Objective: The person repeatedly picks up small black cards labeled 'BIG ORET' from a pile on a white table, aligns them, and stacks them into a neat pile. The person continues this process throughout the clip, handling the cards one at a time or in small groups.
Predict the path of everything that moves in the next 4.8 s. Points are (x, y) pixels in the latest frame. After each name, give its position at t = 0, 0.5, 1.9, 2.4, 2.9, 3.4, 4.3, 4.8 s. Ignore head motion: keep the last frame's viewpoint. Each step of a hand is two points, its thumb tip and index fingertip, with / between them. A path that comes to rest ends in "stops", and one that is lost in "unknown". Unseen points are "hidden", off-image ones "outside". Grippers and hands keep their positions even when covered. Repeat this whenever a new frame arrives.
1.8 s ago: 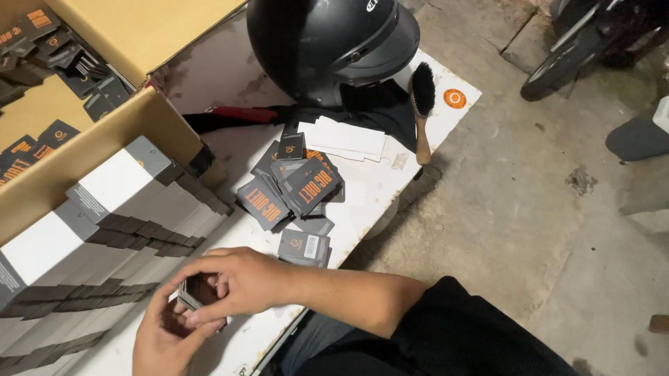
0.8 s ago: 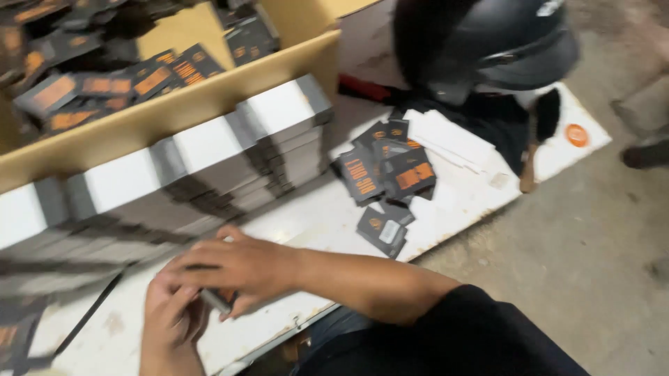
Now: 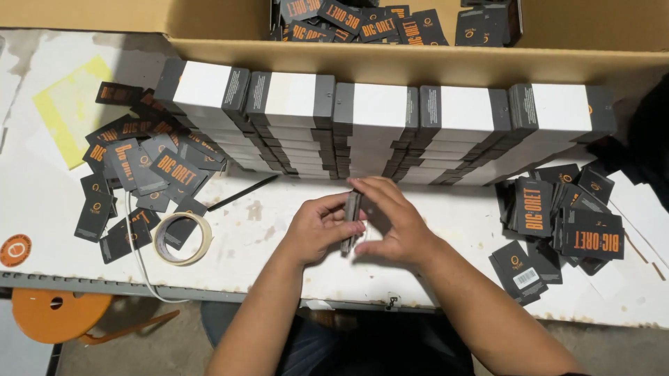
stack of black BIG ORET cards: (351, 219) (346, 206) (356, 202) (340, 200) (340, 200) (357, 201) (355, 207) (357, 201)
left hand: (363, 227)/(365, 199) (363, 217)/(348, 180) (340, 210)/(349, 189) (338, 201)/(340, 189) (345, 209)/(333, 191) (352, 213)/(354, 196) (342, 210)/(349, 190) (339, 213)/(344, 189)
right hand: (349, 258)/(354, 183) (357, 210)/(359, 199) (374, 199)/(379, 178) (381, 209)/(399, 210) (365, 212)/(384, 203) (380, 194)/(380, 181) (385, 190)/(382, 179) (390, 187)/(381, 185)

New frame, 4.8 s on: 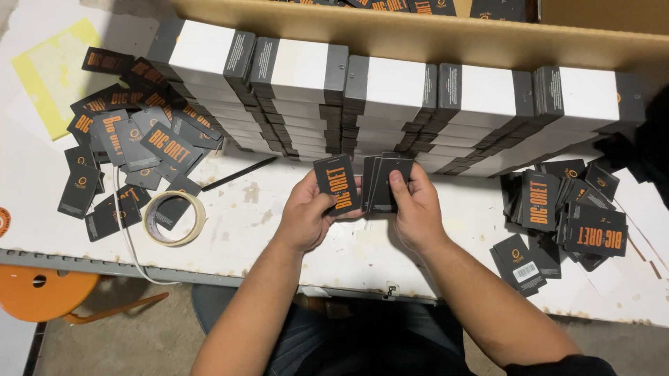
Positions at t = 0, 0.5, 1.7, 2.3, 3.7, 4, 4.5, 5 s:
stack of black BIG ORET cards: (361, 185) (370, 189) (402, 195) (365, 198) (350, 209) (350, 214) (344, 218) (345, 219)
left hand: (341, 197)/(347, 172) (353, 197)/(352, 186) (322, 183)/(320, 186) (341, 204)/(350, 170) (364, 218)/(341, 167) (364, 228)/(338, 177) (347, 214)/(328, 180) (354, 224)/(340, 217)
right hand: (396, 171)/(386, 170) (398, 174)/(393, 174) (409, 175)/(390, 170) (368, 200)/(380, 153) (343, 256)/(357, 164) (344, 260)/(353, 170) (340, 271)/(348, 170) (338, 256)/(353, 171)

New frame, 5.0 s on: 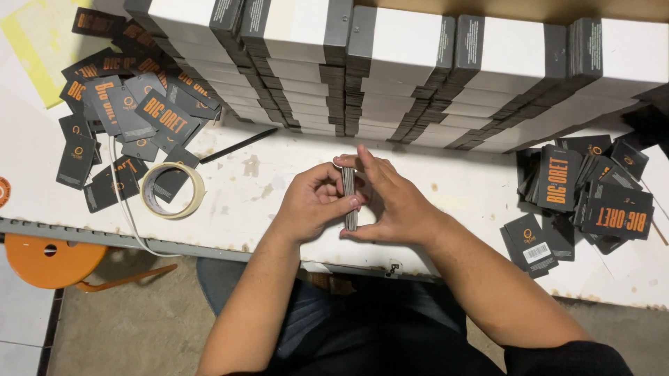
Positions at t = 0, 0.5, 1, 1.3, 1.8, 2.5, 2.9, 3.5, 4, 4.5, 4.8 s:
stack of black BIG ORET cards: (349, 196) (339, 183) (334, 179) (335, 176) (342, 179) (344, 177) (346, 180) (347, 194) (355, 182) (359, 176) (356, 174)
left hand: (359, 202)/(344, 195) (356, 190)/(335, 184) (347, 180)/(326, 179) (348, 176)/(328, 179) (348, 172)/(316, 133) (341, 181)/(323, 160) (345, 184)/(343, 172) (345, 203)/(343, 189) (351, 186)/(337, 164) (351, 185)/(363, 171) (351, 178)/(351, 159)
right hand: (341, 234)/(359, 145) (341, 238)/(365, 134) (348, 220)/(361, 196) (419, 222)/(432, 194) (347, 206)/(351, 184) (371, 180)/(387, 158) (380, 181)/(382, 171) (382, 198)/(377, 192) (373, 187)/(373, 174) (374, 188)/(372, 173) (365, 191)/(368, 178)

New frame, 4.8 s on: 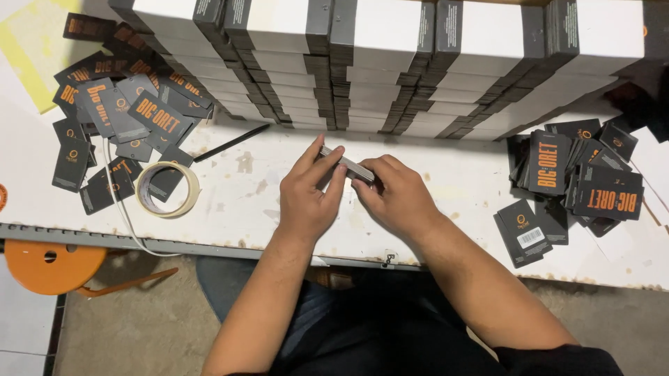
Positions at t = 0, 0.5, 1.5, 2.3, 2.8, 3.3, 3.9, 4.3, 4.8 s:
stack of black BIG ORET cards: (348, 165) (350, 167) (355, 194) (350, 177) (355, 181) (365, 182) (377, 173) (370, 175) (386, 176)
few black cards with barcode sticker: (523, 233) (523, 233) (523, 233) (510, 215) (517, 225) (488, 199) (433, 171) (425, 173) hidden
left hand: (342, 168)/(342, 150) (357, 170)/(335, 132) (368, 192)/(352, 196) (337, 165)/(343, 157) (344, 186)/(346, 145) (372, 192)/(359, 149) (387, 181)/(370, 140) (393, 183)/(374, 145) (392, 196)/(386, 147)
right hand: (357, 182)/(359, 169) (351, 181)/(364, 180) (392, 235)/(398, 171) (493, 235)/(508, 206) (500, 242)/(525, 212) (481, 207)/(481, 194) (409, 170)/(420, 167) (408, 166)/(407, 163) (395, 186)/(390, 161)

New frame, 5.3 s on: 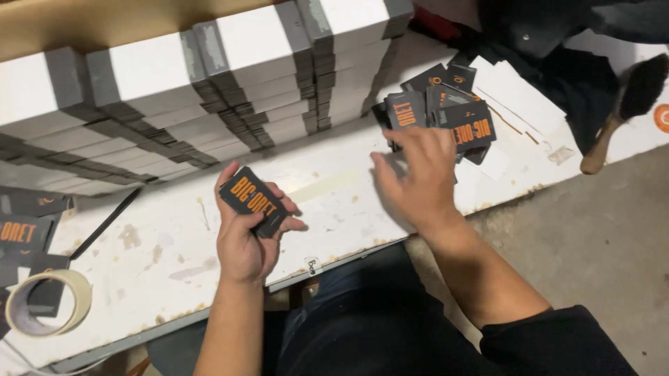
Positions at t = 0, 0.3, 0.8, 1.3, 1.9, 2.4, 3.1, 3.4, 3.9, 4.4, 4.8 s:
stack of black BIG ORET cards: (253, 201) (255, 203) (257, 203) (250, 207) (246, 208) (248, 209) (236, 204) (241, 206) (223, 199) (219, 204) (216, 205)
small bunch of black BIG ORET cards: hidden hidden (419, 109) (334, 182) (292, 215) (264, 202) (289, 186) (291, 158) (249, 199) (242, 207) (250, 209)
left hand: (262, 217)/(235, 164) (251, 212)/(239, 171) (252, 209)/(240, 170) (264, 213)/(239, 181) (259, 217)/(244, 185) (256, 213)/(241, 176) (260, 206)/(222, 171) (238, 205)/(226, 171) (228, 200)/(195, 179) (226, 209)/(195, 177) (213, 207)/(198, 184)
right hand: (372, 157)/(383, 134) (396, 149)/(410, 130) (415, 129)/(422, 125) (363, 174)/(359, 176) (305, 205)/(301, 188) (269, 171)/(271, 148) (277, 181)/(275, 170) (292, 163)/(291, 150) (262, 204)/(244, 208) (266, 208)/(247, 221) (281, 188)/(258, 210)

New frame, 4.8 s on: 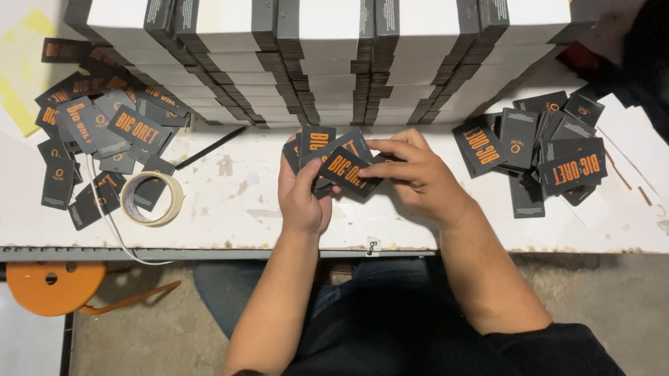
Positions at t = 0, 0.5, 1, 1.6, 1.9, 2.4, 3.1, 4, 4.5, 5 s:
stack of black BIG ORET cards: (319, 159) (323, 160) (333, 168) (337, 169) (352, 167) (335, 175) (338, 177) (346, 183) (351, 179) (344, 177)
small bunch of black BIG ORET cards: (353, 170) (355, 166) (403, 155) (363, 171) hidden hidden hidden hidden hidden hidden
left hand: (316, 160)/(309, 135) (334, 163)/(309, 129) (335, 163)/(318, 129) (333, 163)/(316, 131) (338, 175)/(337, 138) (336, 166)/(323, 126) (339, 167)/(327, 135) (351, 170)/(325, 127) (336, 164)/(322, 166) (358, 196)/(329, 193)
right hand: (387, 160)/(361, 173) (377, 162)/(354, 154) (397, 156)/(401, 135) (357, 172)/(357, 150) (357, 163)/(373, 120) (347, 212)/(370, 143) (398, 370)/(363, 357) (345, 237)/(340, 122) (338, 217)/(350, 122) (335, 216)/(342, 129)

